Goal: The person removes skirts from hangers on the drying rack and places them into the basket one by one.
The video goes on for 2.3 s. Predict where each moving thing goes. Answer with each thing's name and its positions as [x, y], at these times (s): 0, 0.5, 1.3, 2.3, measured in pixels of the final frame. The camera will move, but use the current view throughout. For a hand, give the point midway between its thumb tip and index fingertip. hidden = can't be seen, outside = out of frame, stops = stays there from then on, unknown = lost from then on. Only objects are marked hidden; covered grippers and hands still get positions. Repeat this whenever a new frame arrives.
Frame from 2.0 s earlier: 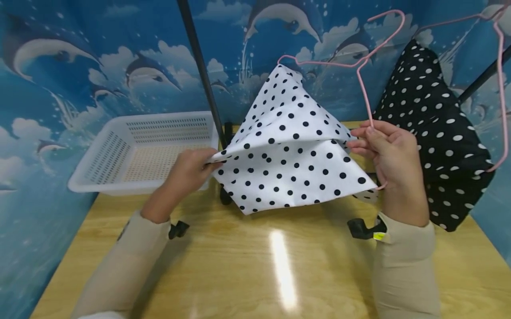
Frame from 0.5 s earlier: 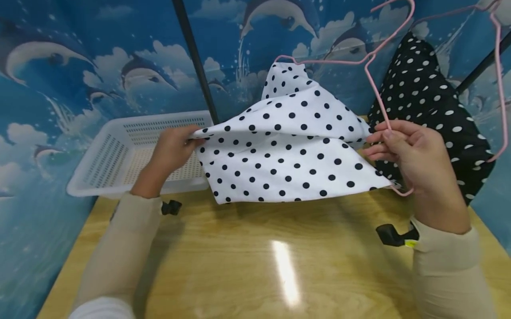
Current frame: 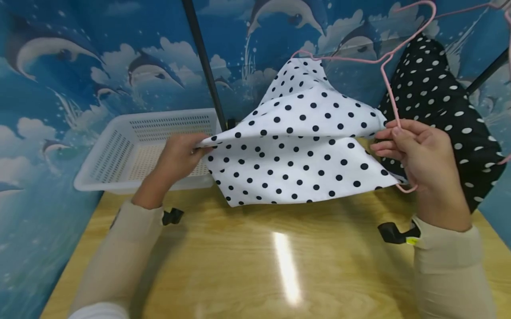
white polka-dot skirt: [299, 144] [297, 147] [288, 142] [252, 129]
pink wire hanger: [383, 74] [379, 78] [384, 82] [371, 98]
left hand: [213, 147] [214, 141] [198, 117] [176, 66]
right hand: [388, 125] [387, 127] [395, 132] [385, 140]

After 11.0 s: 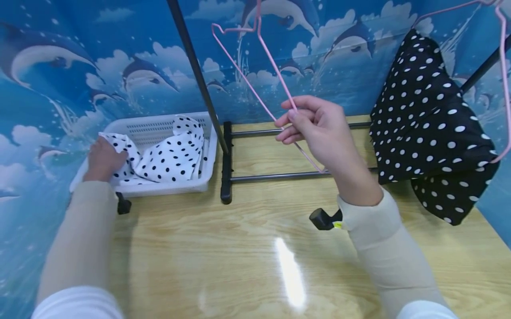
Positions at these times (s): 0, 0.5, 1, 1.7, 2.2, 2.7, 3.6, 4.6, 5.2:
white polka-dot skirt: [158, 159] [160, 159] [142, 163] stops
pink wire hanger: [266, 66] [255, 60] [248, 58] [236, 61] [233, 65] [233, 65] [235, 71] stops
left hand: [108, 144] [106, 140] [120, 118] [172, 82] [191, 76] [196, 69] [200, 62] [202, 56] [206, 60]
right hand: [283, 108] [274, 102] [263, 92] [251, 91] [248, 94] [252, 91] [295, 70] [310, 75] [320, 87]

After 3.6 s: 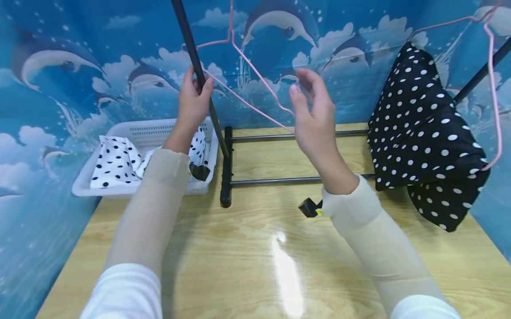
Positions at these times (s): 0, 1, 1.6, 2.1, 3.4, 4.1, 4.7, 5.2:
left hand: [204, 68] [206, 63] [210, 66] [211, 66] [216, 71] stops
right hand: [294, 78] [308, 83] [317, 94] [315, 101] [320, 106] [332, 105] [341, 103] [350, 98]

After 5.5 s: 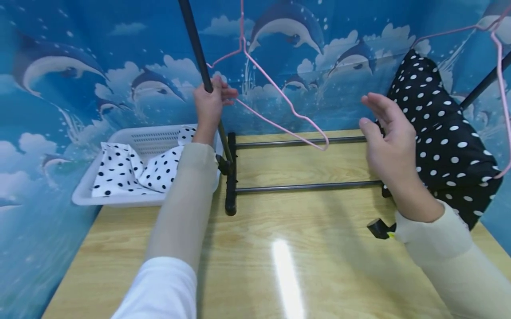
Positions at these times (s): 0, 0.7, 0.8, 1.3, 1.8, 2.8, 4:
right hand: [367, 103] [382, 96] [385, 95] [395, 92] [404, 89] [425, 90] [454, 85]

